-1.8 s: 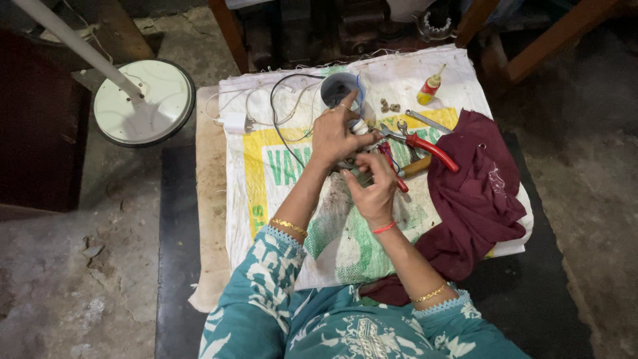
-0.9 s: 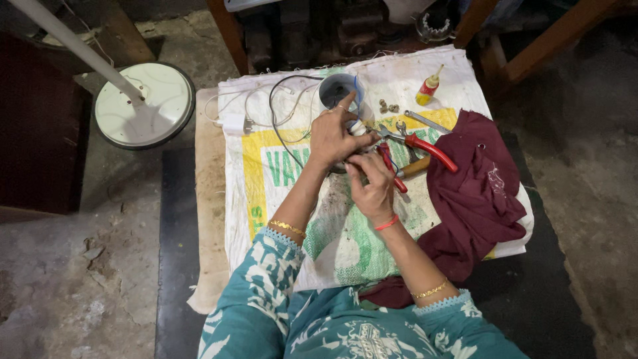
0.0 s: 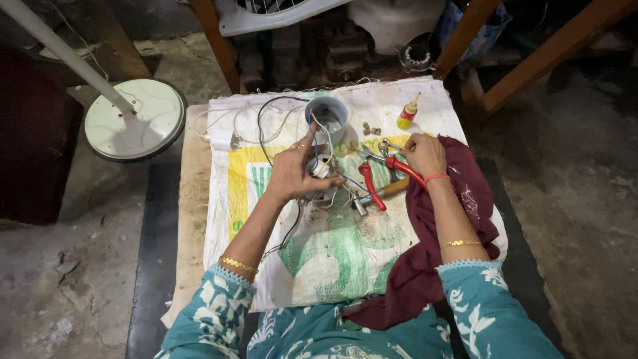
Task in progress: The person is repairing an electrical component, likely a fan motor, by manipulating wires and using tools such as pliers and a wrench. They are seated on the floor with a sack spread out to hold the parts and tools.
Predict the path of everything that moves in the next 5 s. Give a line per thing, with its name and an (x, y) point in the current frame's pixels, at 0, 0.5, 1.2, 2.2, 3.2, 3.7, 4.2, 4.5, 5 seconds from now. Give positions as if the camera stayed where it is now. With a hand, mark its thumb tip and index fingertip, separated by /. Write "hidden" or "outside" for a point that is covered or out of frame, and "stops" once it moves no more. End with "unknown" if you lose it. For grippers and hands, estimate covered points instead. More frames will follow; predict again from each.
small fan motor with wires: (319, 175) (316, 178) (325, 181) (327, 181) stops
long silver ring wrench: (411, 153) (412, 149) (418, 146) (392, 158) (387, 139) (397, 170) (373, 203) (400, 192) (393, 149)
left hand: (337, 184)/(310, 122) (334, 188)/(309, 143) (340, 194)/(325, 154) (341, 190)/(328, 157) (342, 191)/(329, 157) stops
right hand: (400, 150)/(407, 145) (405, 144)/(410, 143) (411, 139)/(417, 137) (359, 171)/(366, 167) (358, 164)/(361, 156) (367, 175)/(370, 173) (355, 178)/(358, 189) (383, 167)/(382, 172) (363, 166)/(371, 163)

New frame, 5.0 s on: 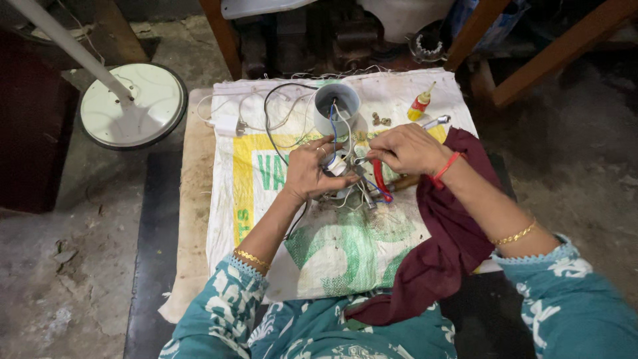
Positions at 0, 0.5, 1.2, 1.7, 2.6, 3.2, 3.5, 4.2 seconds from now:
long silver ring wrench: (404, 140) (389, 118) (403, 163) (390, 192) (401, 193) (389, 191) (389, 192) (387, 170)
left hand: (355, 180)/(340, 145) (354, 184)/(340, 148) (353, 189)/(339, 154) (356, 183)/(341, 148) (350, 190)/(330, 145) (346, 197)/(328, 154) (347, 201)/(329, 154) (346, 197)/(327, 161)
right hand: (372, 157)/(380, 154) (365, 157)/(376, 145) (368, 167)/(376, 173) (368, 166)/(372, 183) (366, 181)/(369, 161) (349, 179)/(349, 164) (349, 178)/(353, 163) (346, 191)/(338, 159)

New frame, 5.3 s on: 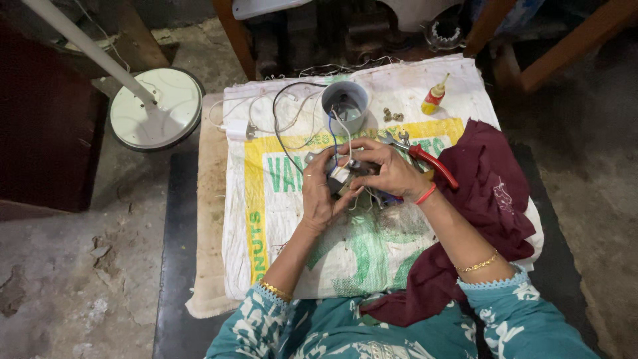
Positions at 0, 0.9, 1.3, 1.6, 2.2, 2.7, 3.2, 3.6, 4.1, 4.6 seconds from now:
small fan motor with wires: (342, 176) (349, 170) (352, 168) (355, 169) (355, 171) (354, 172) (341, 176) stops
long silver ring wrench: (397, 172) (417, 147) (417, 128) (422, 126) (412, 115) (401, 106) (404, 128) (398, 191) (434, 161) (409, 131)
left hand: (361, 187)/(327, 151) (362, 176)/(337, 144) (368, 175)/(342, 143) (370, 176)/(343, 143) (370, 178)/(345, 144) (369, 178)/(350, 150) (354, 181)/(333, 154) stops
right hand: (354, 188)/(340, 162) (384, 161)/(385, 157) (382, 156)/(395, 153) (389, 150)/(396, 149) (385, 158)/(395, 153) (383, 157)/(392, 153) (373, 165)/(380, 154) (368, 167)/(375, 174) (388, 155)/(394, 154) (375, 162)/(377, 155)

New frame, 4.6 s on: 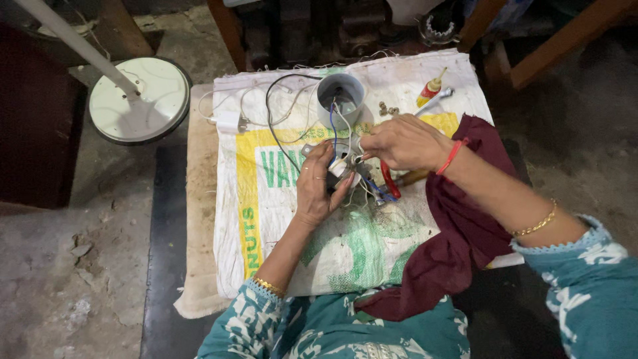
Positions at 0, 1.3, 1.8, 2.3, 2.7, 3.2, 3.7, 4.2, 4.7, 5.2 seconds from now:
small fan motor with wires: (338, 171) (340, 172) (338, 166) (341, 166) (342, 168) (354, 167) stops
long silver ring wrench: (405, 126) (390, 191) (421, 161) (407, 128) (399, 113) (416, 163) (394, 188) (417, 137) (405, 113) (415, 140)
left hand: (351, 175)/(330, 147) (354, 176)/(331, 148) (350, 168)/(333, 142) (354, 170)/(333, 144) (355, 172)/(335, 145) (369, 173)/(349, 144) (363, 169)/(342, 137) stops
right hand: (370, 156)/(372, 150) (367, 166)/(373, 172) (387, 146)/(388, 153) (369, 153)/(377, 147) (376, 147)/(370, 146) (384, 161)/(382, 161) (376, 158)/(377, 173) (379, 156)/(387, 152) (381, 151)/(381, 147) (389, 158)/(384, 154)

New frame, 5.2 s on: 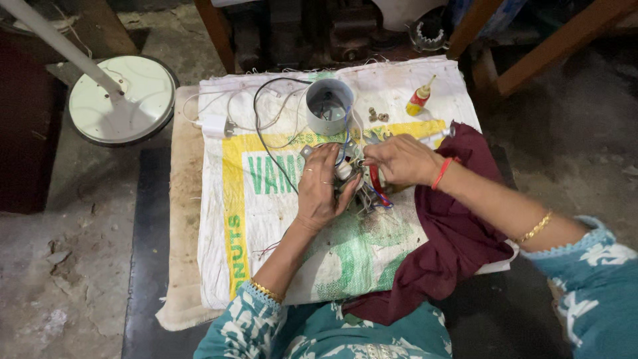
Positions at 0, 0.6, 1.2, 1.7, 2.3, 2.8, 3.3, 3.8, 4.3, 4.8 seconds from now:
long silver ring wrench: (405, 147) (383, 192) (408, 135) (397, 113) (396, 135) (391, 186) (408, 181) (398, 122) (394, 112) (388, 115)
left hand: (357, 177)/(334, 145) (357, 174)/(327, 139) (357, 174)/(324, 138) (355, 176)/(325, 141) (357, 178)/(327, 144) (354, 177)/(327, 145) (356, 173)/(323, 136) (356, 175)/(325, 140) stops
right hand: (379, 164)/(374, 159) (364, 155)/(368, 169) (370, 159)/(372, 154) (366, 157)/(372, 152) (370, 161)/(375, 158) (362, 161)/(370, 171) (386, 146)/(381, 162) (365, 161)/(372, 152) (368, 160)/(369, 158) (378, 158)/(376, 157)

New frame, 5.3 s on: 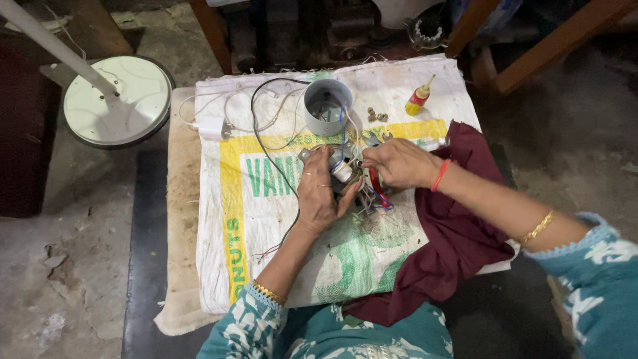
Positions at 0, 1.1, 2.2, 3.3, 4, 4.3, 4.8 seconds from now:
small fan motor with wires: (342, 174) (339, 167) (335, 173) (339, 170) (345, 179) (352, 180) (357, 173)
long silver ring wrench: (403, 154) (418, 210) (407, 201) (405, 206) (402, 215) (416, 232) (416, 232)
left hand: (358, 180)/(324, 146) (358, 177)/(325, 136) (313, 200)/(348, 142) (333, 196)/(334, 139) (358, 194)/(326, 146) (361, 195)/(345, 151) (356, 185)/(351, 143)
right hand: (369, 166)/(378, 164) (398, 168)/(393, 182) (389, 181)/(391, 182) (394, 178)/(391, 178) (391, 184)/(393, 181) (382, 172)/(394, 153) (349, 184)/(370, 152)

